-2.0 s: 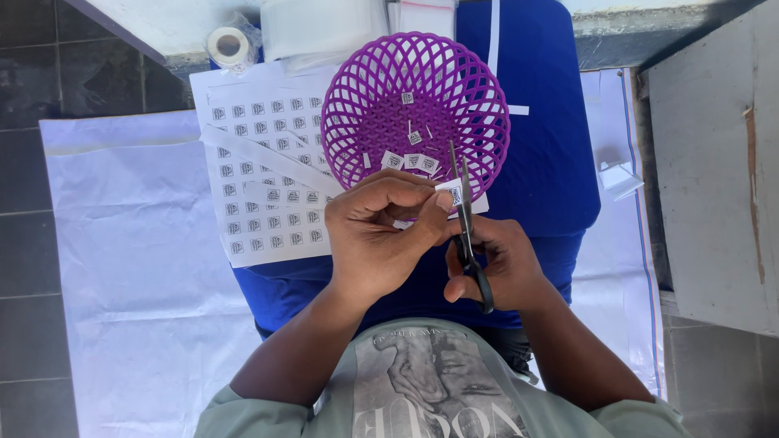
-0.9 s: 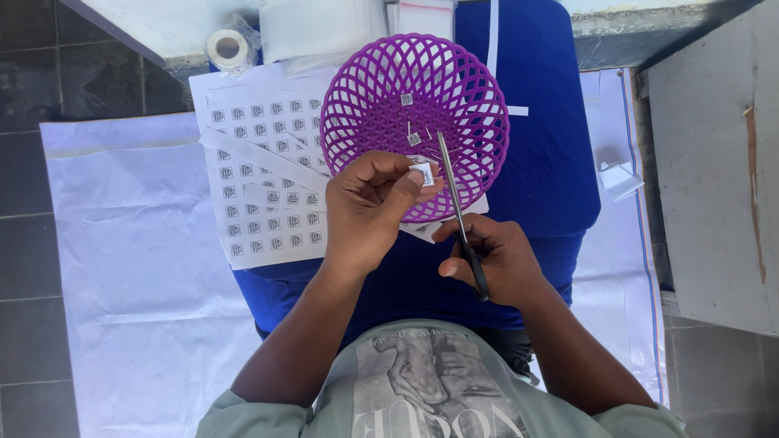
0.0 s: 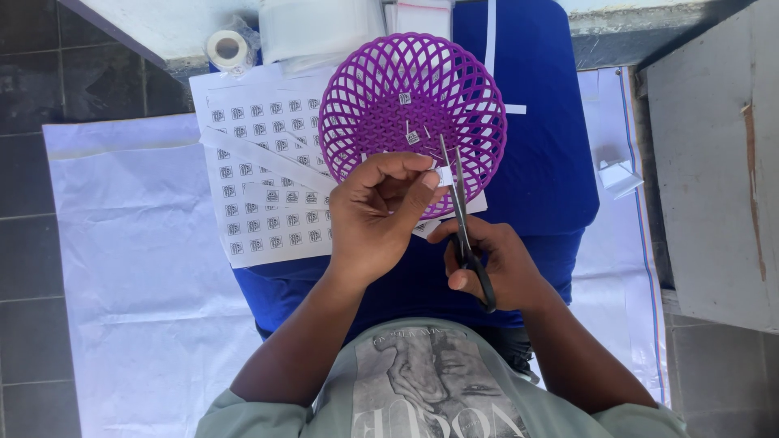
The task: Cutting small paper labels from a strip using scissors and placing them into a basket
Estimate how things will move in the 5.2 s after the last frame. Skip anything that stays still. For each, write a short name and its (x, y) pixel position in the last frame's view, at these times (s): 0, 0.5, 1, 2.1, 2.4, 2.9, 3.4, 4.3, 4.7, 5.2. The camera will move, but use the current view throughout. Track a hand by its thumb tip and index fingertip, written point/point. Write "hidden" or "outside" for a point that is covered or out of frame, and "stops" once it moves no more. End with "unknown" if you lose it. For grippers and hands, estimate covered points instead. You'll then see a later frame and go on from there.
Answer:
small printed paper label: (442, 176) (450, 188) (449, 186) (450, 187) (452, 186) (453, 188) stops
left hand: (436, 178)/(430, 160) (443, 191)/(435, 177) (440, 189)/(432, 174) (446, 191)/(436, 176) (447, 189)/(436, 176) (449, 191)/(438, 176) (448, 192)/(438, 177) stops
right hand: (443, 288)/(429, 241) (440, 284)/(430, 239) (441, 290)/(429, 241) (441, 284)/(436, 243) (445, 291)/(435, 244) (446, 293)/(436, 246) (448, 294)/(436, 247) (448, 294)/(437, 247) (445, 293)/(438, 249) (458, 301)/(437, 249)

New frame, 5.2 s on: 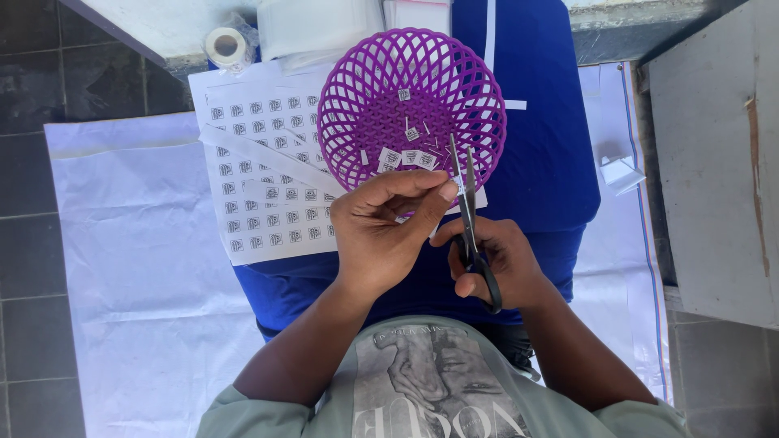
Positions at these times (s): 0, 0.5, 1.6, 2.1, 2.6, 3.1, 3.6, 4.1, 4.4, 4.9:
black-handled scissors: (469, 226) (470, 227) (471, 225) (471, 228) (471, 230) (470, 230) (481, 224) (454, 277) (440, 271) (417, 280)
small printed paper label: (456, 186) (460, 186) (460, 189) (460, 192) (461, 194) (459, 196) (426, 192) (409, 199) (400, 193) (416, 125)
left hand: (451, 191)/(440, 173) (456, 193)/(443, 175) (456, 197)/(443, 179) (454, 198)/(443, 180) (454, 200)/(443, 182) (450, 201)/(443, 182) (416, 196)/(414, 179) (403, 207)/(396, 186) (394, 196)/(397, 169) (409, 124)/(413, 116)
right hand: (457, 296)/(436, 244) (457, 298)/(436, 244) (455, 295)/(438, 242) (458, 300)/(440, 249) (459, 300)/(443, 248) (455, 296)/(445, 251) (453, 272)/(450, 235) (440, 299)/(445, 275) (429, 291)/(435, 269) (412, 307)/(419, 278)

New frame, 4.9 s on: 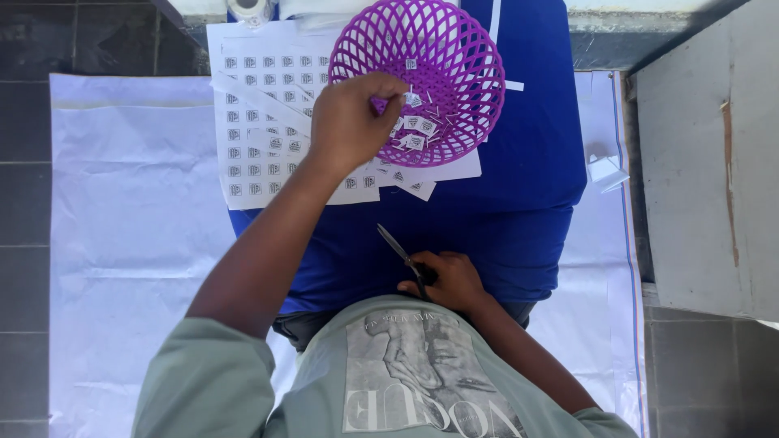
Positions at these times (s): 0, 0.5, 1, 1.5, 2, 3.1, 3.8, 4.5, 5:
black-handled scissors: (408, 262) (407, 267) (407, 266) (408, 260) (451, 199) (451, 182) (455, 186) stops
small printed paper label: (408, 97) hidden hidden hidden hidden (371, 93) stops
small printed paper label: hidden hidden hidden hidden (391, 60) (401, 97) (404, 105) (393, 109) (394, 112)
left hand: (401, 96)/(405, 88) (372, 117)/(393, 106) (381, 138)/(383, 122) (389, 130)/(390, 127) (419, 106)/(428, 89) (428, 135)/(420, 115) (439, 140)/(430, 122) (439, 151)/(427, 129) (438, 151)/(426, 129)
right hand: (401, 288)/(410, 260) (401, 293)/(410, 265) (401, 287)/(410, 263) (401, 281)/(408, 260) (415, 237)/(422, 200) (418, 234)/(422, 192) (430, 258)/(419, 191) (427, 258)/(421, 204) (427, 258)/(422, 208)

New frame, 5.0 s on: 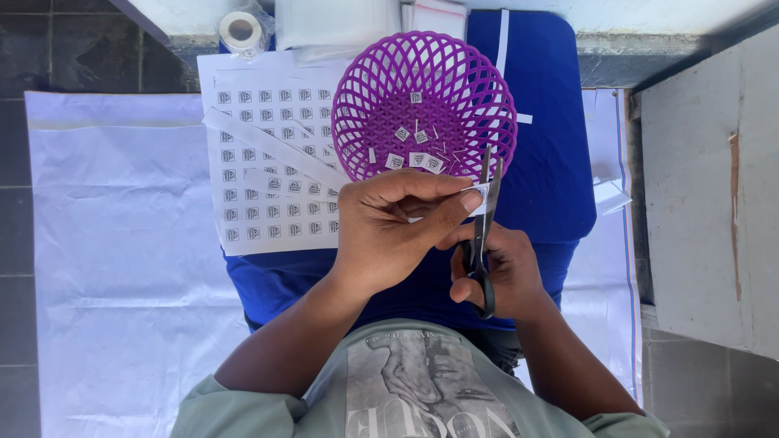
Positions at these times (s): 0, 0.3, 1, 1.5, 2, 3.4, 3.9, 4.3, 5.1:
black-handled scissors: (482, 232) (482, 222) (480, 213) (479, 209) (475, 205) (475, 207) (475, 208) (480, 212) (483, 212)
small printed paper label: (475, 200) (470, 190) (468, 176) (473, 174) (461, 169) (465, 172) (467, 172) (472, 175) (475, 179)
left hand: (477, 204)/(467, 181) (468, 193)/(461, 166) (457, 180)/(448, 168) (463, 187)/(453, 179) (453, 181)/(443, 174) (461, 186)/(450, 178) (463, 188)/(452, 180) (468, 192)/(455, 181) (469, 198)/(458, 184)
right hand: (451, 301)/(443, 246) (449, 285)/(448, 243) (445, 278)/(438, 222) (443, 270)/(440, 214) (435, 258)/(438, 222) (440, 263)/(444, 224) (440, 261)/(445, 224) (446, 285)/(444, 217) (446, 278)/(449, 225)

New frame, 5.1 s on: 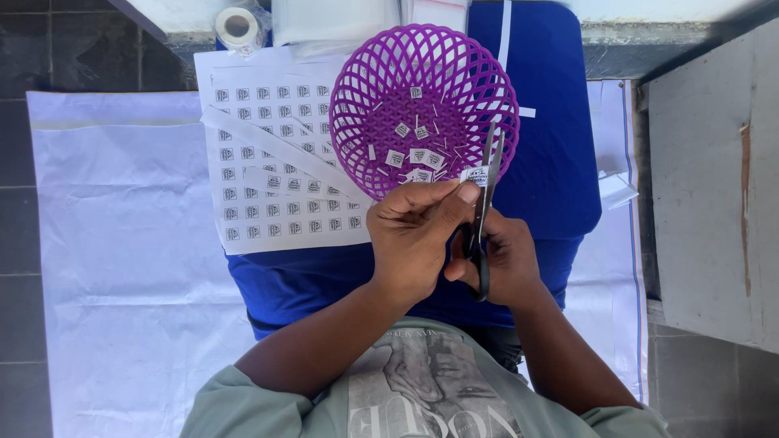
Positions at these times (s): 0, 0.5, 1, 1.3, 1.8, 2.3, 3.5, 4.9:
small printed paper label: (475, 176) (460, 166) (467, 164) (469, 167) (475, 172) (467, 168) (471, 174) (456, 176)
left hand: (469, 196)/(458, 182) (459, 171)/(446, 132) (459, 171)/(449, 161) (463, 172)/(454, 161) (468, 183)/(456, 169) (463, 177)/(451, 165) (467, 184)/(455, 171) (456, 174)/(458, 151)
right hand: (446, 277)/(449, 223) (442, 255)/(448, 224) (439, 258)/(445, 222) (440, 272)/(441, 217) (439, 272)/(440, 215) (440, 274)/(439, 217) (440, 274)/(440, 219) (445, 270)/(443, 228)

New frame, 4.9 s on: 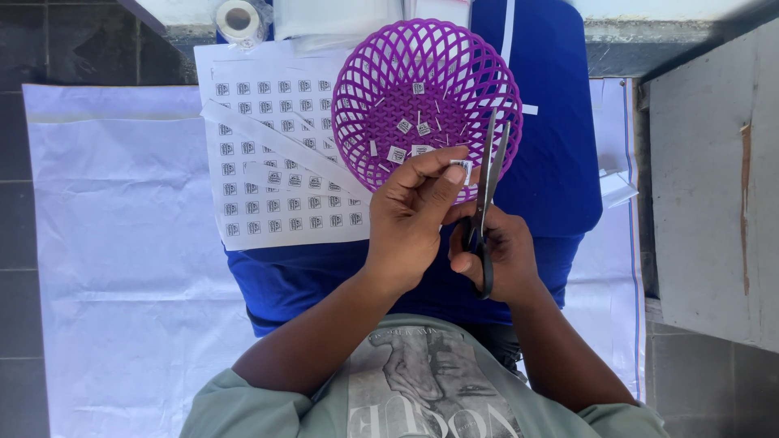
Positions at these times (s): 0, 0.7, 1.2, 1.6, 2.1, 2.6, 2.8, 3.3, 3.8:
small printed paper label: (460, 172) (461, 164) (472, 173) (472, 172) (471, 173) (475, 176) stops
left hand: (460, 170)/(462, 147) (452, 171)/(447, 159) (461, 181)/(450, 169) (461, 183)/(449, 171) (468, 186)/(455, 171) (469, 187)/(458, 172) (471, 190)/(459, 174) stops

